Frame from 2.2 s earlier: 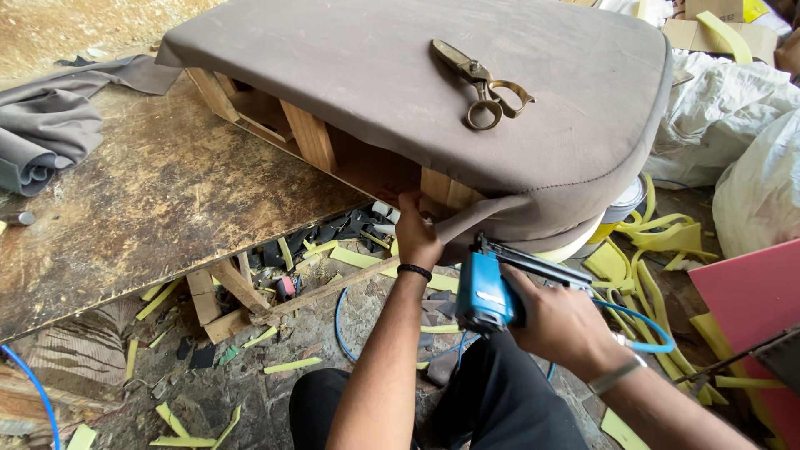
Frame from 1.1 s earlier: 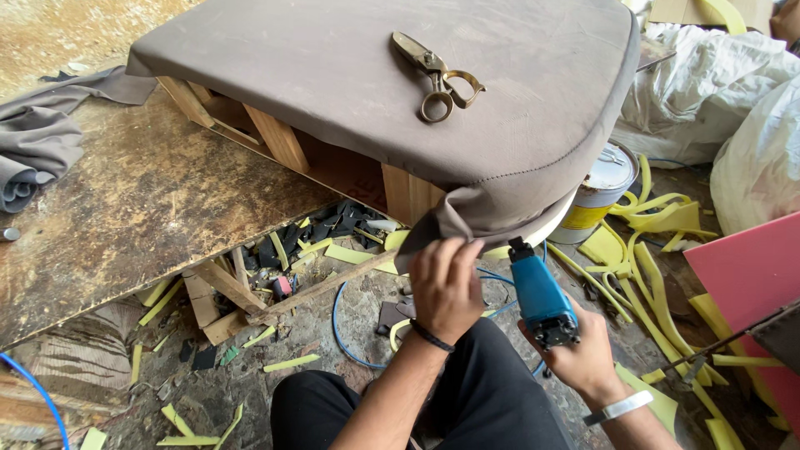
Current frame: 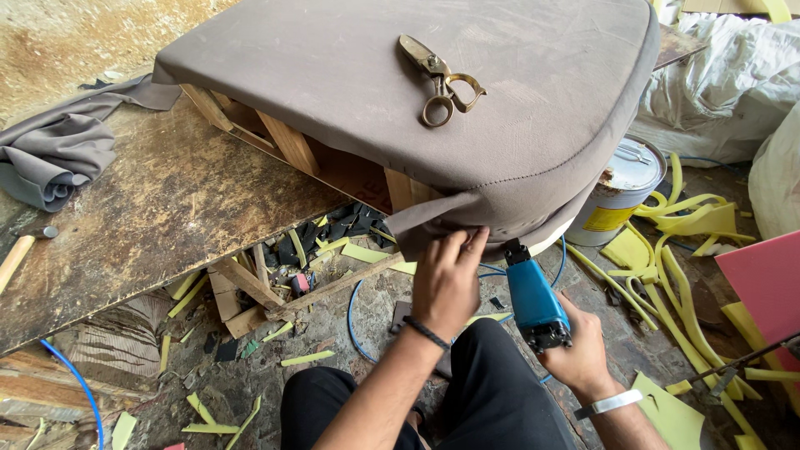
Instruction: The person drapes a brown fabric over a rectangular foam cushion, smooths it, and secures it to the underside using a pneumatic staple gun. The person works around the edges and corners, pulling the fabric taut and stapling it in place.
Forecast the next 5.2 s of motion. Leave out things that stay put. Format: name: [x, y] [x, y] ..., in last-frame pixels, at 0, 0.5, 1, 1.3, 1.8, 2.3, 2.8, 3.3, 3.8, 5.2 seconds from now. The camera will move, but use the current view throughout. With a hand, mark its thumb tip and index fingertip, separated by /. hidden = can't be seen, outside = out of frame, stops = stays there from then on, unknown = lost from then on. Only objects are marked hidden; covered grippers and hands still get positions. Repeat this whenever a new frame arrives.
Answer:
blue pneumatic staple gun: [535, 297] [510, 294] [487, 290] [490, 289] [495, 290] [499, 299] [463, 261] [470, 258] [480, 291] [493, 302]
left hand: [469, 261]/[482, 231] [465, 279]/[461, 231] [426, 248]/[412, 213] [445, 217]/[432, 199] [440, 224]/[417, 201] [424, 187]/[410, 193] [438, 179]/[420, 185] [440, 177]/[423, 180] [427, 199]/[401, 178] [405, 176]/[394, 178]
right hand: [538, 331]/[536, 297] [519, 334]/[521, 279] [503, 329]/[504, 276] [502, 326]/[503, 274] [505, 326]/[507, 280] [513, 344]/[511, 280] [486, 307]/[482, 235] [492, 299]/[492, 236] [505, 330]/[492, 258] [507, 346]/[507, 284]

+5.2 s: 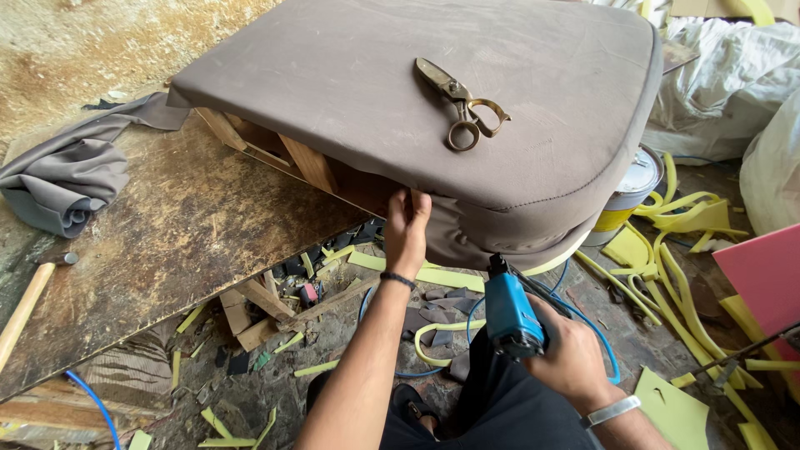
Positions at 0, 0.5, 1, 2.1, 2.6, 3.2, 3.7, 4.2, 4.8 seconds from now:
blue pneumatic staple gun: [515, 310] [564, 329] [511, 189] [248, 133] stops
brown fabric-covered cushion on wooden frame: [431, 125] [428, 120] [347, 163] [341, 158] [350, 145] [338, 166] [338, 157] [276, 163] [271, 158]
left hand: [424, 191]/[409, 192] [405, 165]/[409, 179] [183, 186]/[213, 188] [300, 281]/[295, 259] [342, 263]/[333, 239] [153, 278]/[160, 253] [220, 328]/[250, 297] [170, 287]/[176, 278] [346, 279]/[345, 282]
right hand: [529, 351]/[526, 292] [567, 371]/[571, 308] [540, 229]/[508, 163] [497, 126]/[505, 103] [465, 96]/[477, 93] [470, 154]/[485, 133] [515, 165]/[488, 154] [399, 205]/[424, 163] [396, 264]/[381, 258]

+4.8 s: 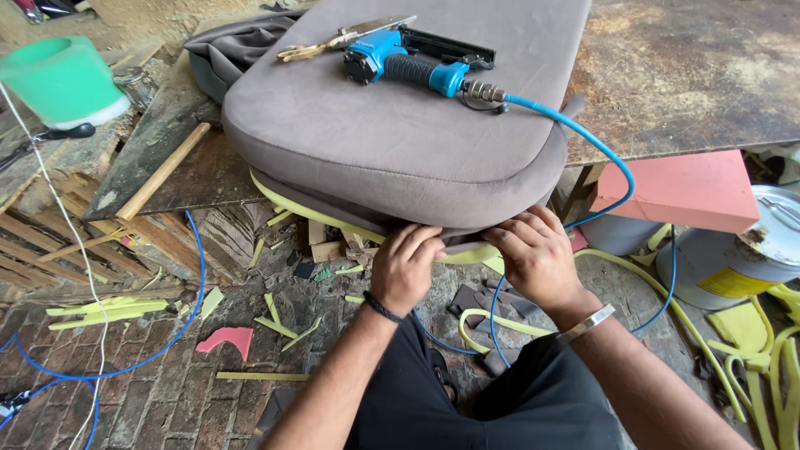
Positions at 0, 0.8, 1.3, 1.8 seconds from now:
brown fabric-covered cushion on wooden frame: [412, 100] [411, 102] [405, 118] [418, 95]
left hand: [438, 240]/[437, 242] [434, 233]/[447, 227] [429, 212]/[439, 201] [456, 248]/[468, 249]
right hand: [497, 244]/[487, 232] [487, 246]/[466, 230] [494, 213]/[474, 199] [507, 250]/[483, 243]

